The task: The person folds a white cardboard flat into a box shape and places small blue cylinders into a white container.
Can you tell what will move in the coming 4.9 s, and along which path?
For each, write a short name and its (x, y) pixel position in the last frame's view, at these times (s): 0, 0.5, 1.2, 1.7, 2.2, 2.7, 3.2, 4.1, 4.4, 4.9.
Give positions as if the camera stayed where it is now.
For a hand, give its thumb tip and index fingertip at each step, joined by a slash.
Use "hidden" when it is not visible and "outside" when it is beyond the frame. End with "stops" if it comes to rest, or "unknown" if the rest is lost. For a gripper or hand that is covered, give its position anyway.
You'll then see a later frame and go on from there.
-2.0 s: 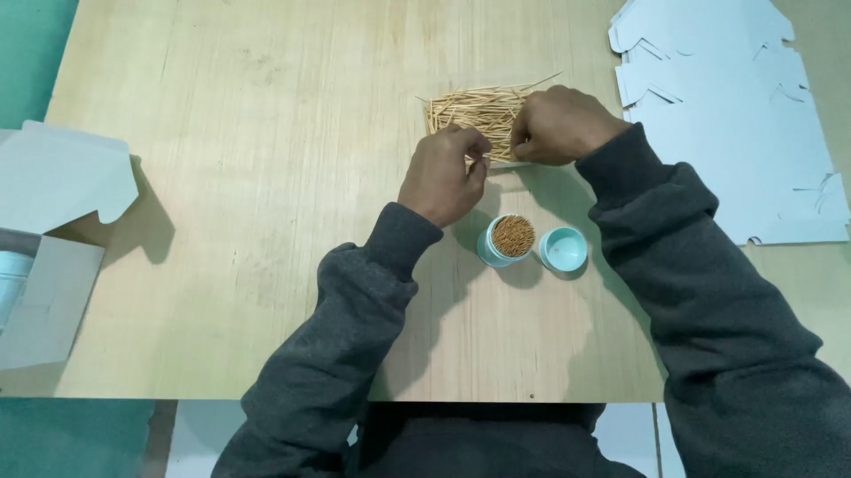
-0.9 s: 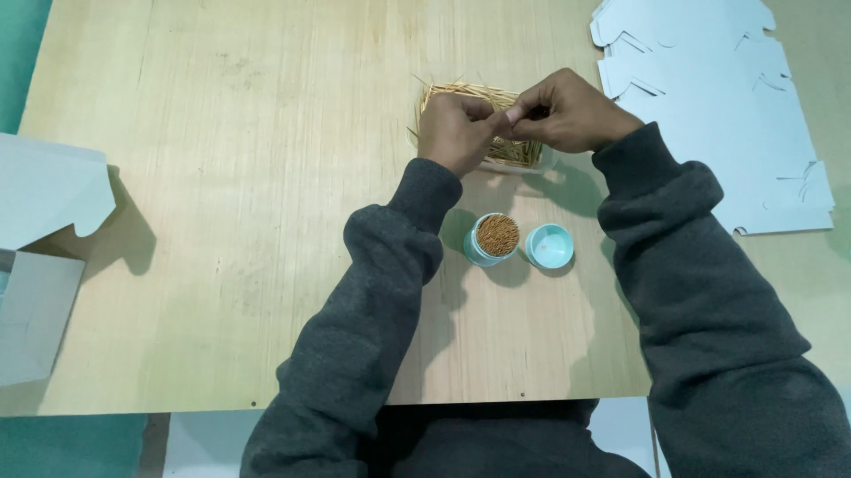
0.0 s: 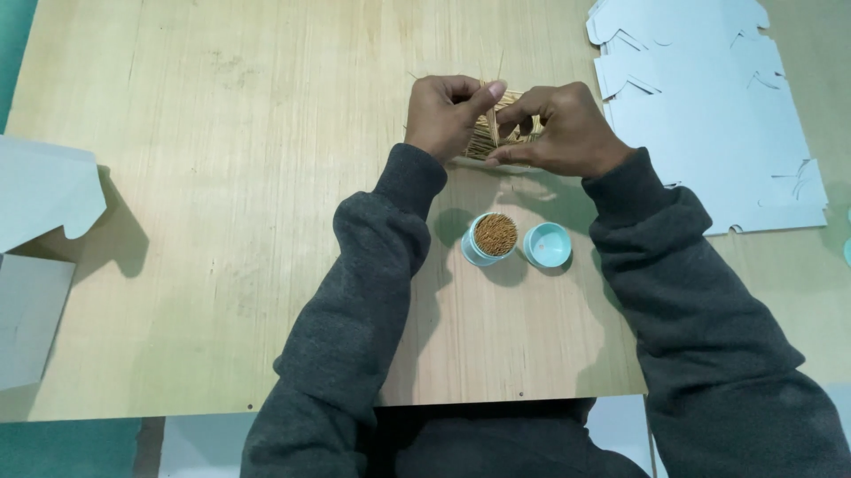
small bunch of toothpicks: (493, 122) (494, 101) (515, 115) (521, 113) (525, 119) (530, 129) (508, 180) (500, 198) (497, 212) (503, 217)
left hand: (504, 84)/(492, 113) (512, 98)/(496, 122) (515, 120)/(499, 140) (519, 116)/(523, 107) (533, 125)/(541, 122) (540, 154)/(535, 148) (517, 197)/(514, 183) (511, 216)/(513, 206) (512, 225)/(514, 212) (510, 228)/(512, 210)
right hand: (491, 169)/(497, 126) (496, 136)/(514, 94) (505, 105)/(510, 87) (509, 101)/(517, 87) (523, 106)/(529, 89) (528, 128)/(529, 93) (503, 166)/(504, 159) (498, 189)/(495, 182) (496, 202)/(492, 202) (500, 204)/(496, 206)

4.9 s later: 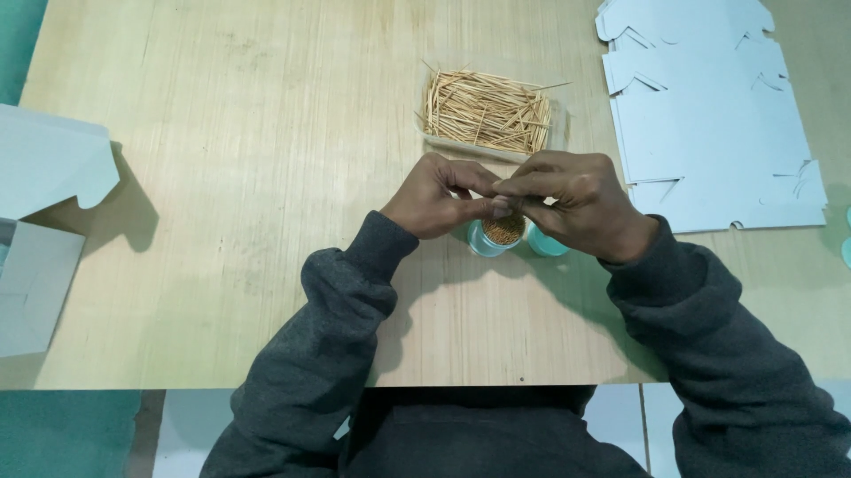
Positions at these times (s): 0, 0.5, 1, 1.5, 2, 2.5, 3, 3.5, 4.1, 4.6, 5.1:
light blue round lid: (547, 242) (547, 242) (547, 242) (547, 242) (547, 242) (547, 242) (547, 242) (547, 242) (547, 242) (547, 242) (566, 225)
left hand: (511, 215)/(514, 198) (507, 217)/(510, 201) (492, 233)/(503, 206) (497, 225)/(505, 202) (504, 198)/(504, 198) (497, 205)/(495, 204) (497, 207)/(499, 209) (487, 210)/(488, 205) (495, 215)/(488, 212) (508, 226)/(491, 207) (562, 244)/(552, 238)
right hand: (502, 189)/(498, 191) (499, 198)/(496, 196) (499, 207)/(494, 206) (498, 202)/(493, 190) (494, 213)/(495, 197) (500, 213)/(503, 194) (506, 201)/(507, 190) (499, 240)/(508, 206) (504, 245)/(501, 210) (504, 244)/(501, 210) (558, 235)/(557, 194)

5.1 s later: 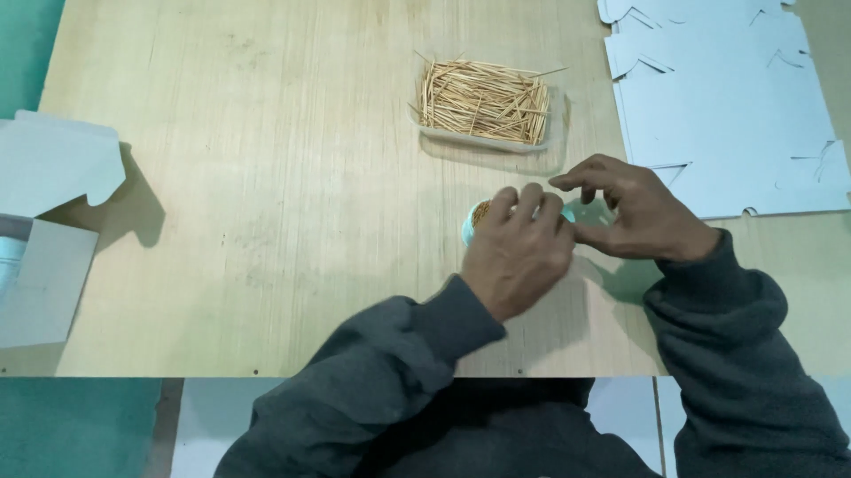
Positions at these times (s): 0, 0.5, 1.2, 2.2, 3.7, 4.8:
light blue toothpick jar: (480, 222) (480, 222) (490, 227) (491, 239) (489, 260) (475, 239)
light blue round lid: (566, 216) (586, 199) (515, 215) (507, 234) (498, 257) (483, 233)
left hand: (563, 235)/(553, 230) (602, 224)/(576, 225) (505, 247)/(485, 206) (523, 257)/(493, 218) (531, 276)/(514, 273) (507, 217)/(509, 228)
right hand: (559, 226)/(558, 184) (590, 244)/(572, 173) (516, 247)/(500, 178) (511, 257)/(488, 212) (481, 272)/(484, 243) (459, 251)/(458, 212)

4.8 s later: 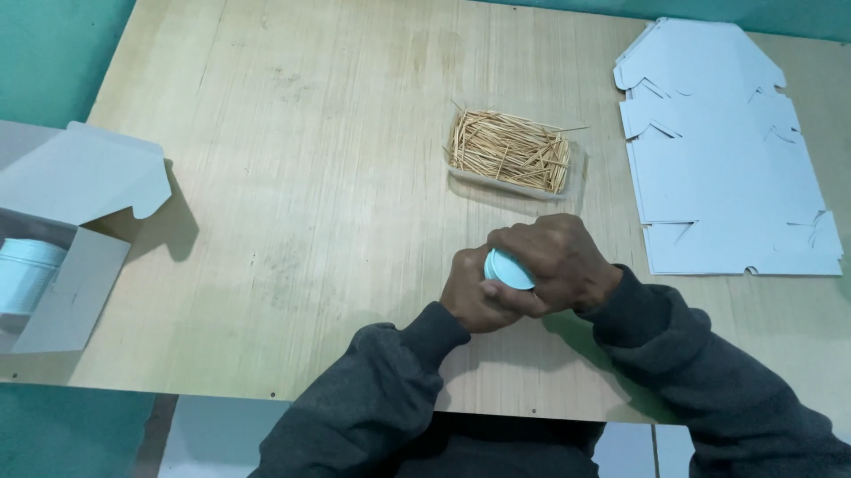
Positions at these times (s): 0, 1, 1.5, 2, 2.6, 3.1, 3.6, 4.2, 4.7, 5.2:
light blue toothpick jar: (501, 274) (473, 273) (451, 281) (356, 302) (35, 435) outside outside outside outside outside
light blue round lid: (509, 268) (488, 259) (478, 259) (414, 258) (259, 303) (61, 331) outside (34, 249) (42, 254) (7, 275)
white cardboard box: (57, 267) (57, 267) (57, 267) (57, 267) (57, 267) (57, 267) (57, 267) (57, 267) (40, 254) (32, 258)
left hand: (535, 255)/(532, 265) (496, 235)/(516, 237) (463, 239)/(496, 231) (377, 263)/(426, 230) (222, 344)/(280, 267) (164, 337)/(86, 327) (46, 290)/outside (87, 267)/(60, 278) (67, 263)/(49, 283) (90, 281)/(74, 291)
right hand: (484, 284)/(482, 246) (458, 273)/(479, 234) (450, 271)/(468, 231) (392, 277)/(408, 221) (275, 321)/(274, 261) (106, 335)/(96, 271) outside (60, 237)/(88, 242) (84, 155)/(79, 136) (134, 166)/(142, 131)

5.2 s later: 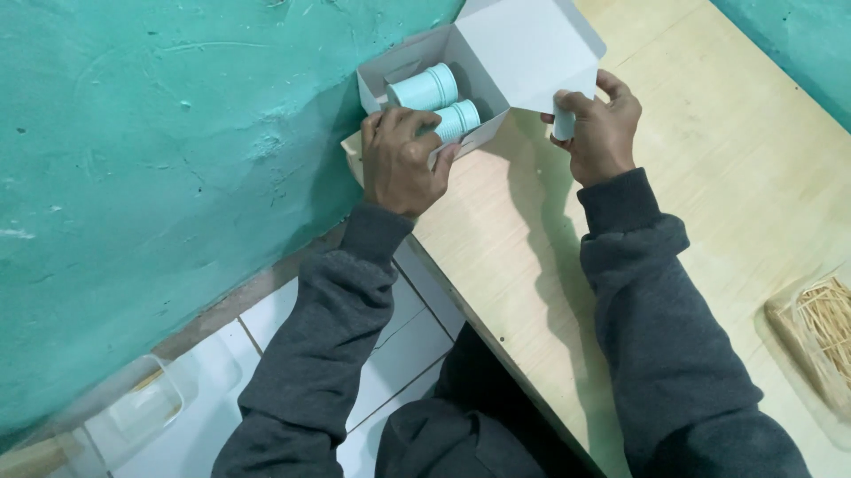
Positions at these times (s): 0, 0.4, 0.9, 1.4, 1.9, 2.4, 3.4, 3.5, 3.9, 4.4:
white cardboard box: (436, 98) (443, 102) (441, 102) (435, 96) (437, 108) (454, 118) (469, 120) stops
left hand: (454, 147)/(439, 144) (469, 160)/(454, 159) (453, 147)/(446, 150) (447, 161)/(437, 167) (374, 147)/(363, 136) (387, 142)/(387, 122) (402, 146)/(396, 126) (413, 147)/(407, 125) (415, 139)/(416, 114) (428, 156)/(423, 137)
right hand: (562, 97)/(583, 74) (538, 106)/(560, 47) (459, 148)/(502, 73) (469, 147)/(481, 115) (423, 175)/(488, 115) (497, 175)/(502, 103) (525, 152)/(516, 97) (526, 150)/(517, 96) (532, 151)/(515, 93) (530, 158)/(516, 96)

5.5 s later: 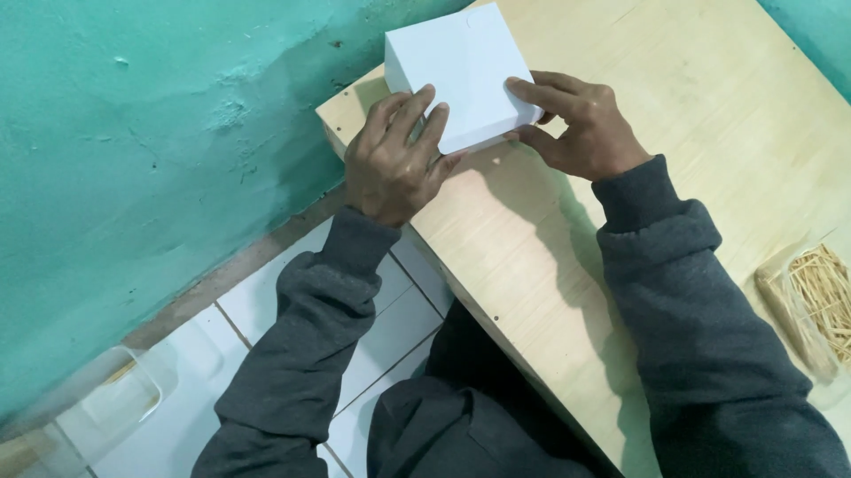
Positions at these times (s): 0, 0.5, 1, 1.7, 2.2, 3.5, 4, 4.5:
white cardboard box: (460, 82) (460, 83) (460, 80) (465, 80) (464, 80) (456, 70) stops
right hand: (514, 131)/(511, 86) (505, 154)/(515, 86) (509, 136)/(519, 90) (520, 115)/(535, 88) (526, 107)/(532, 90) (466, 126)/(464, 114) (455, 133)/(450, 121) (447, 133)/(450, 119)

